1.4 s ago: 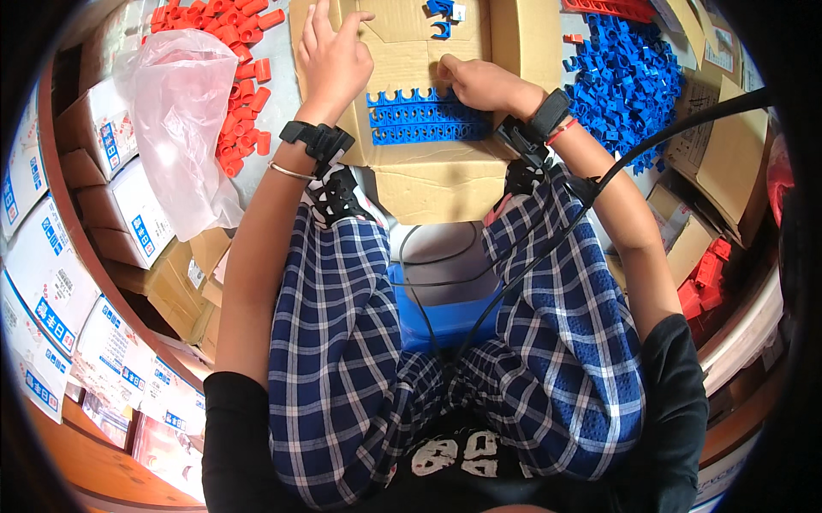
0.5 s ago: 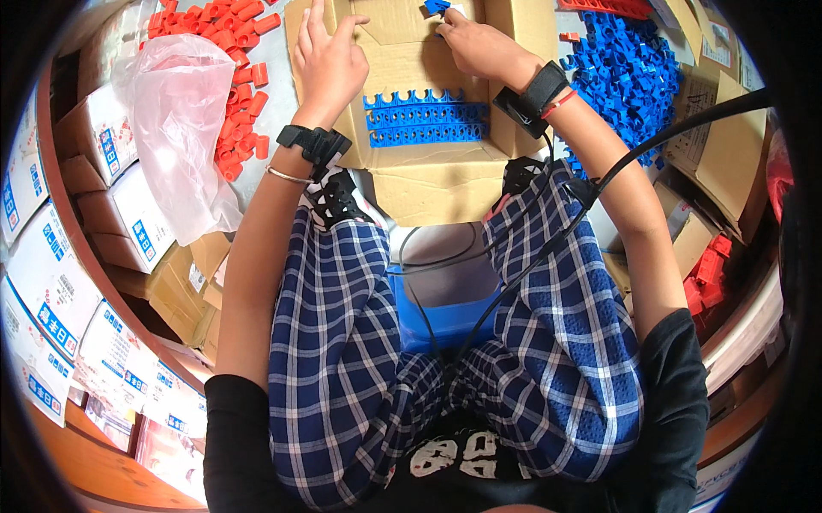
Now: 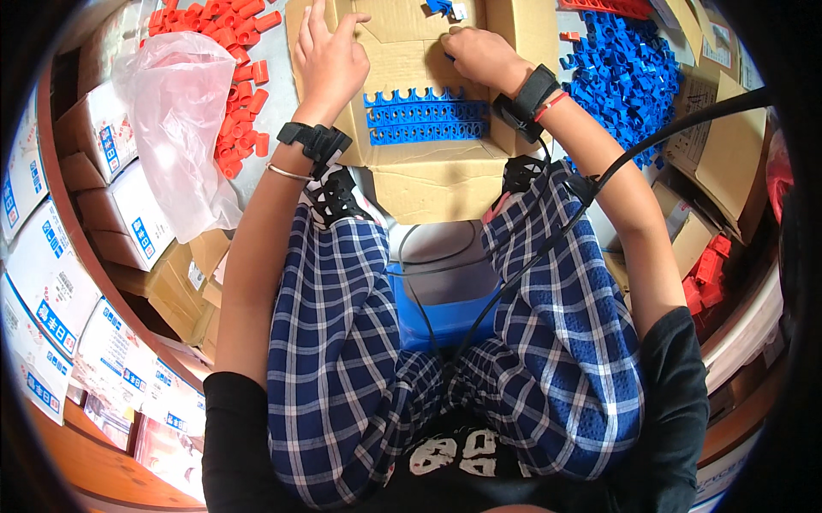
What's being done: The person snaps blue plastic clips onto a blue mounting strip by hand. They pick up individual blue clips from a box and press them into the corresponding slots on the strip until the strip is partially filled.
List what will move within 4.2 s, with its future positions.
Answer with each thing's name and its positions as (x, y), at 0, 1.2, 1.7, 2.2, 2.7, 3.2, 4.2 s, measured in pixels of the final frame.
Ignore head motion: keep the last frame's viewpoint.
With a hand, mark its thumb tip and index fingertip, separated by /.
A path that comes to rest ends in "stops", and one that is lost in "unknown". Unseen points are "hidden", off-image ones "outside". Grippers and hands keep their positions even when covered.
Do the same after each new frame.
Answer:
blue plastic clip: (448, 53) (464, 92) (463, 92) (465, 96) (465, 96) (465, 96) hidden
blue plastic clip: (444, 8) (444, 8) (444, 8) (444, 8) (437, 10) (439, 19) (408, 33)
blue plastic clip: (434, 6) (434, 6) (434, 6) (434, 6) (432, 12) (426, 23) (377, 52)
right hand: (460, 54)/(457, 50) (476, 84)/(472, 80) (474, 81)/(470, 77) (455, 40)/outside (445, 16)/outside (429, 36)/(426, 13) (398, 52)/(387, 23)

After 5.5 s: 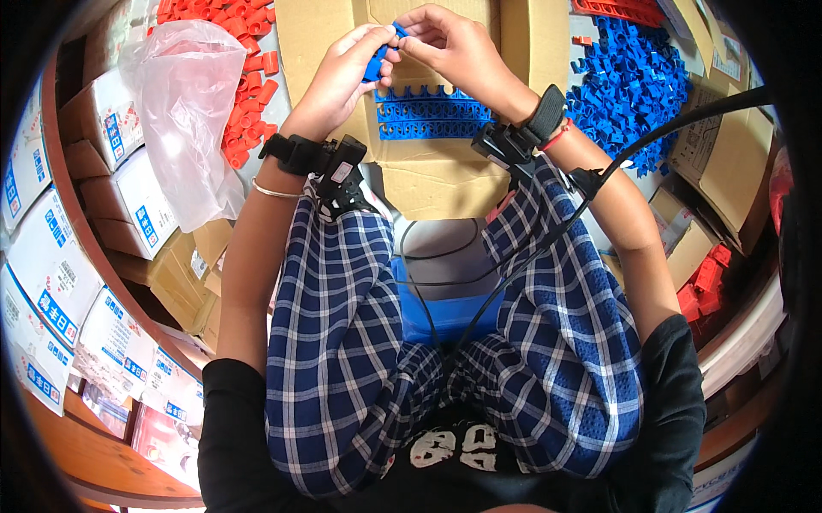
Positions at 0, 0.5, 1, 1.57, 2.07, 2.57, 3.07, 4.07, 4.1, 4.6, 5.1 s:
blue plastic clip: (397, 33) (383, 53) (399, 83) (392, 71) (386, 82) (383, 89) stops
blue plastic clip: (378, 56) (368, 46) (350, 42) (354, 42) (352, 42) (350, 44) (351, 43) (382, 44) (382, 44) (390, 41) (410, 51)
blue plastic clip: (371, 72) (359, 62) (344, 62) (348, 62) (347, 63) (345, 63) (346, 62) hidden hidden hidden hidden
left hand: (386, 30)/(396, 39) (373, 26)/(382, 38) (353, 19)/(362, 30) (355, 21)/(367, 31) (356, 20)/(366, 31) (353, 19)/(363, 30) (354, 19)/(363, 30) (382, 20)/(385, 30) (383, 21)/(385, 29) (387, 24)/(391, 27) (382, 20)/(394, 29)
right hand: (398, 42)/(400, 25) (395, 48)/(394, 46) (406, 63)/(405, 57) (403, 64)/(403, 62) (396, 75)/(399, 72) (394, 82)/(398, 79) (395, 74)/(390, 74) (382, 38)/(388, 33) (383, 37)/(389, 34) (393, 30)/(394, 30) (414, 43)/(421, 49)

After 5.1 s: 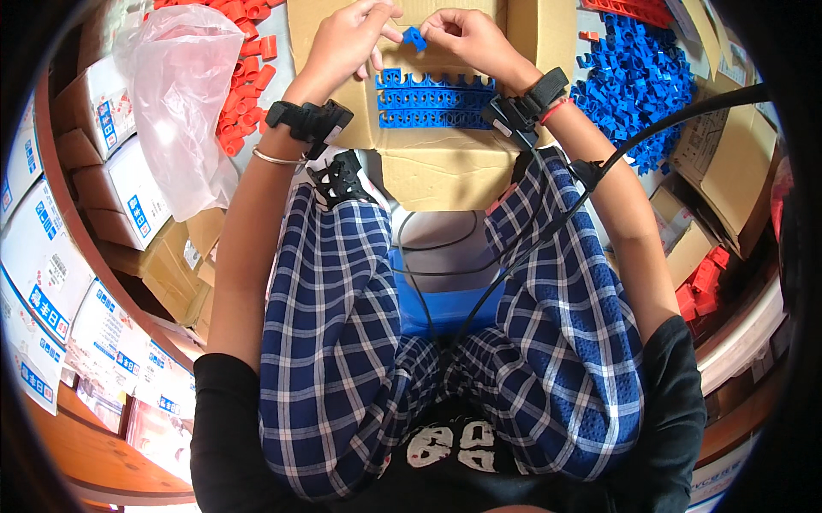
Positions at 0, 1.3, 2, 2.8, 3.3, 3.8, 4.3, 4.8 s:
blue plastic clip: (414, 38) (405, 75) stops
right hand: (419, 30)/(425, 37) (413, 66)/(414, 59) (418, 66)/(397, 63) (400, 84)/(390, 67) (414, 69)/(388, 61) (399, 64)/(379, 60) (396, 63)/(384, 57) (415, 61)/(406, 55)

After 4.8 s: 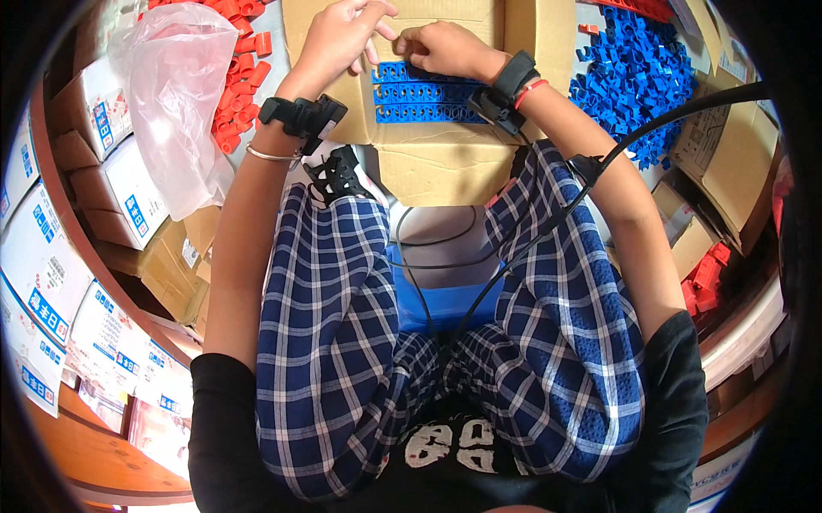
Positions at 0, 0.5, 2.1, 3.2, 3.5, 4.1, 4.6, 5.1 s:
blue plastic clip: hidden hidden (404, 22) (408, 22) (412, 29) (406, 30) (405, 39) (404, 46)
right hand: (411, 55)/(401, 49) (408, 59)/(399, 57) (406, 39)/(408, 10) (412, 20)/(405, 41) (421, 25)/(413, 50) (409, 20)/(403, 50) (410, 22)/(399, 56) (407, 34)/(403, 65)

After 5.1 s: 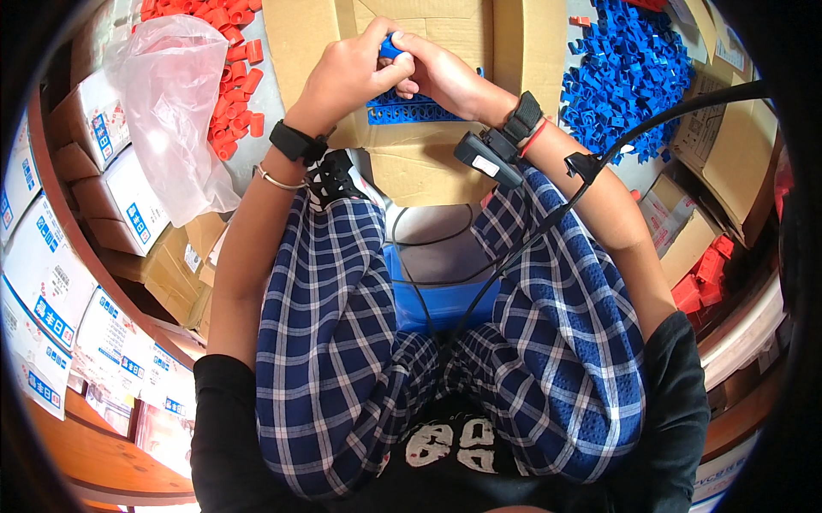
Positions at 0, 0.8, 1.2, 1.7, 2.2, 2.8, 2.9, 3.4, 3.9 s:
blue plastic clip: (389, 47) (396, 40) (395, 37) (402, 35) (405, 39) (403, 33) (404, 34) (403, 43) (397, 29)
left hand: (405, 56)/(394, 36) (405, 58)/(395, 31) (405, 53)/(392, 29) (414, 54)/(401, 26) (422, 55)/(405, 27) (417, 48)/(407, 17) (419, 48)/(411, 17) (408, 47)/(403, 25) (392, 28)/(408, 11)
right hand: (391, 36)/(388, 66) (400, 39)/(389, 54) (396, 41)/(390, 53) (409, 34)/(401, 46) (403, 29)/(402, 53) (404, 20)/(392, 49) (403, 21)/(392, 53) (404, 23)/(390, 66) (407, 27)/(389, 38)

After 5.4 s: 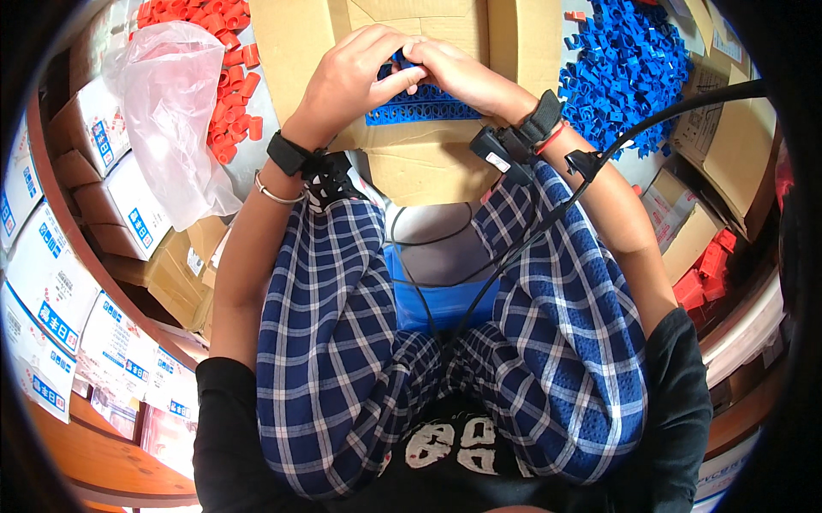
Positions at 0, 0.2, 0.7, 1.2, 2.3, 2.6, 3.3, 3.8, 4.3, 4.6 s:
blue plastic clip: (401, 59) (403, 58) (404, 46) (395, 41) (384, 36) (397, 48) (403, 50) (406, 39) (407, 47) (407, 49)
left hand: (419, 71)/(411, 45) (423, 75)/(412, 47) (420, 62)/(409, 33) (405, 58)/(398, 30) (363, 25)/(401, 51) (379, 32)/(395, 72) (391, 46)/(402, 58) (395, 38)/(399, 49) (400, 50)/(389, 50) (399, 49)/(389, 52)
right hand: (408, 45)/(406, 73) (408, 47)/(403, 74) (406, 32)/(398, 60) (408, 40)/(396, 60) (394, 66)/(398, 19) (396, 67)/(389, 29) (403, 67)/(402, 37) (403, 58)/(403, 27) (407, 61)/(406, 40) (408, 59)/(406, 41)

